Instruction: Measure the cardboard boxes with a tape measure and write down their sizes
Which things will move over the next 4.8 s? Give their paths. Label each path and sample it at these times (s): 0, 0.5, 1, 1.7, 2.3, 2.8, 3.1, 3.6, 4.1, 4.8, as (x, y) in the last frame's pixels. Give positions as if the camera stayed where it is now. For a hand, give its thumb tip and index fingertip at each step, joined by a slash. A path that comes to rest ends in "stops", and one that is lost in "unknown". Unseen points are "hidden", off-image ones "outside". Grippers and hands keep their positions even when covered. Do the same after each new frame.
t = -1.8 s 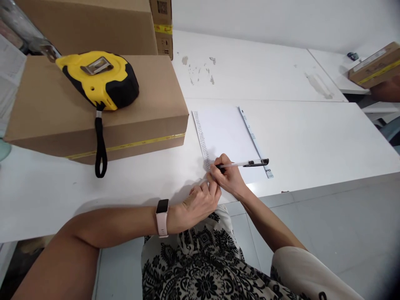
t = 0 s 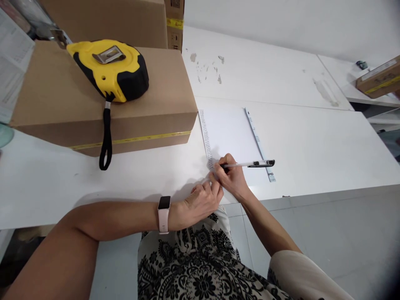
black and clear pen: (246, 165) (248, 163) (248, 164) (248, 163) (248, 163) (249, 162) (249, 162) (249, 162) (237, 169) (246, 182)
left hand: (214, 191)/(215, 181) (214, 191)/(215, 181) (214, 191)/(216, 181) (214, 191)/(215, 182) (214, 191)/(215, 182) (214, 191)/(215, 182) (214, 191)/(215, 182) (214, 191)/(215, 182) (216, 197)/(219, 180) (154, 91)/(94, 30)
right hand: (214, 164)/(222, 168) (216, 164)/(223, 168) (217, 164)/(223, 168) (217, 165)/(223, 168) (217, 165)/(223, 168) (218, 164)/(224, 168) (218, 164)/(225, 167) (218, 164)/(225, 167) (237, 155)/(227, 146) (231, 155)/(228, 144)

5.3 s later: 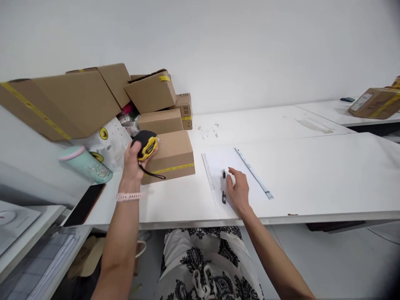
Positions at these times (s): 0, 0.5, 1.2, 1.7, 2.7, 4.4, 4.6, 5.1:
yellow and black tape measure: (145, 146) (164, 196) (145, 181) (107, 149) (114, 154) hidden (139, 215) (174, 190)
left hand: (142, 141)/(143, 137) (142, 186)/(164, 183) (121, 182)/(139, 170) (104, 147)/(104, 145) (104, 153)/(118, 149) unknown
right hand: (229, 177)/(226, 171) (178, 183)/(193, 195) (164, 168)/(179, 176) (185, 136)/(197, 142) (186, 143)/(187, 139) (182, 129)/(185, 134) (171, 124)/(176, 126) (172, 132)/(175, 132)

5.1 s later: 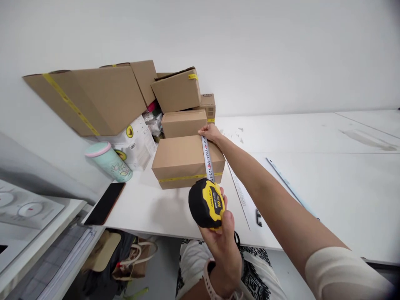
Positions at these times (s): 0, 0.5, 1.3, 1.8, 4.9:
cardboard box with yellow tape stripe: (187, 161) (187, 161) (187, 161) (189, 162) (187, 180)
yellow and black tape measure: (207, 204) (213, 209) (139, 208) (143, 190) hidden
left hand: (224, 211)/(204, 194) (231, 220)/(202, 200) (152, 216)/(141, 198) (137, 193)/(138, 182) unknown
right hand: (197, 133)/(201, 134) (196, 134)/(204, 137) (236, 127)/(231, 132) (221, 171)/(221, 168) (200, 144)/(203, 146)

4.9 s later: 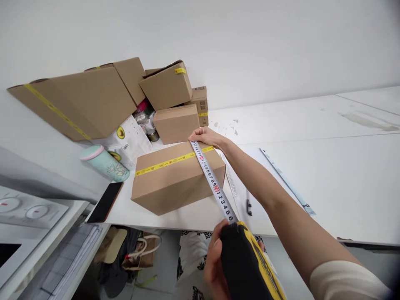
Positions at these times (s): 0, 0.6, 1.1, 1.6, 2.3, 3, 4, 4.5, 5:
cardboard box with yellow tape stripe: (177, 177) (177, 177) (177, 177) (178, 173) (177, 150) (182, 146) (181, 146) (185, 151) (179, 154)
yellow and black tape measure: hidden hidden hidden hidden (151, 187) (171, 195) (128, 161) (132, 150) (162, 138)
right hand: (188, 140)/(192, 142) (188, 140)/(192, 142) (188, 136)/(191, 140) (224, 171)/(210, 130) (199, 160)/(197, 146) (238, 152)/(218, 143) unknown

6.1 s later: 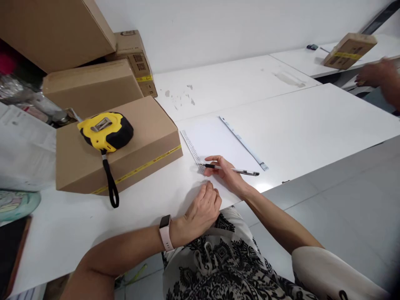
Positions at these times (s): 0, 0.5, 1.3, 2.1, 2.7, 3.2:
black and clear pen: (229, 169) (219, 171) (221, 168) stops
right hand: (217, 157)/(206, 163) (204, 172)/(209, 171) (206, 174)/(214, 176) stops

